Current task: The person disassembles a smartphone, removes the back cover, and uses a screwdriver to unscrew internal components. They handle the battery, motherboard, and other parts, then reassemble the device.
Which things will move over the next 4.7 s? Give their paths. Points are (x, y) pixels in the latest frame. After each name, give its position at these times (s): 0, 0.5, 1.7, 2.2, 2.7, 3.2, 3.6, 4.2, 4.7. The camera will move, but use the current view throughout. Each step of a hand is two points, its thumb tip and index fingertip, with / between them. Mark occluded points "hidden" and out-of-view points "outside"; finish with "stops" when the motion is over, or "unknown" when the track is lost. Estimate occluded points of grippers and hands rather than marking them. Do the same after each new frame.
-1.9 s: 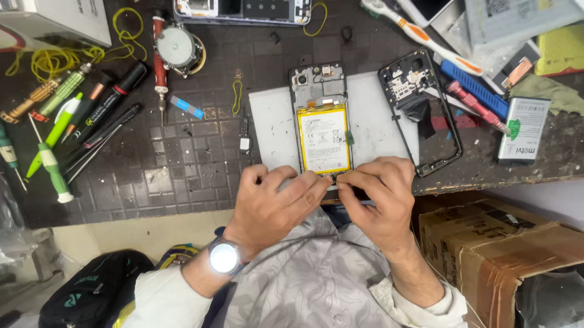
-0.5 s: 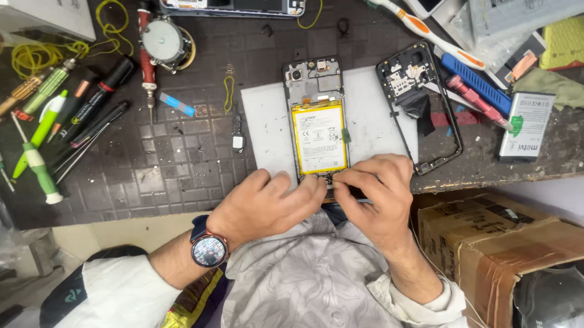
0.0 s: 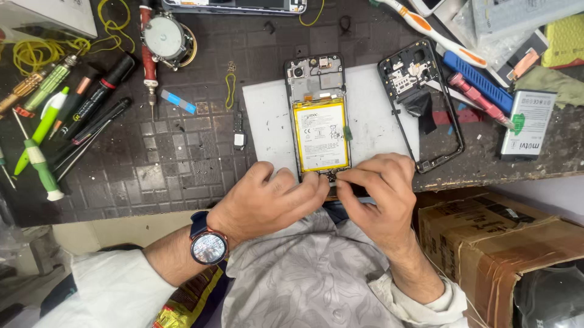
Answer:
right hand: (342, 180)/(345, 175) (348, 181)/(352, 175) (349, 174)/(349, 169) (347, 171)/(348, 166) (343, 166)/(343, 160) (347, 171)/(347, 164) (349, 178)/(346, 170) (344, 172)/(331, 160) (357, 174)/(343, 165)

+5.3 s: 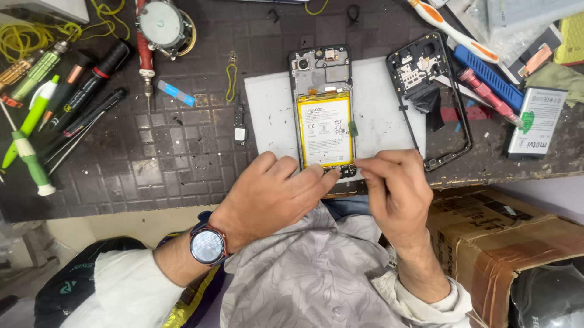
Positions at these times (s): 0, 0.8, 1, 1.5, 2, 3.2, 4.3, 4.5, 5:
thin black antenna cable: hidden (338, 168) (333, 166) (324, 160) (323, 163) (351, 198) (335, 170) stops
left hand: (315, 189)/(336, 171) (317, 184)/(321, 165) (320, 181)/(319, 155) (316, 170)/(313, 147) (307, 172)/(308, 146) (337, 205)/(336, 200) (312, 189)/(319, 173) (314, 189)/(319, 172) (309, 190)/(325, 171)
right hand: (366, 166)/(365, 160) (354, 175)/(357, 169) (349, 173)/(359, 158) (336, 182)/(347, 167) (324, 169)/(333, 164) (354, 193)/(368, 193) (348, 174)/(352, 168) stops

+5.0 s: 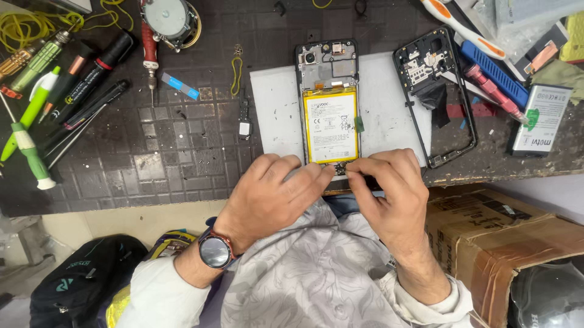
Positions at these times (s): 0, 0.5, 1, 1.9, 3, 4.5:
right hand: (352, 171)/(356, 164) (352, 171)/(356, 165) (350, 173)/(355, 164) (361, 177)/(359, 165) stops

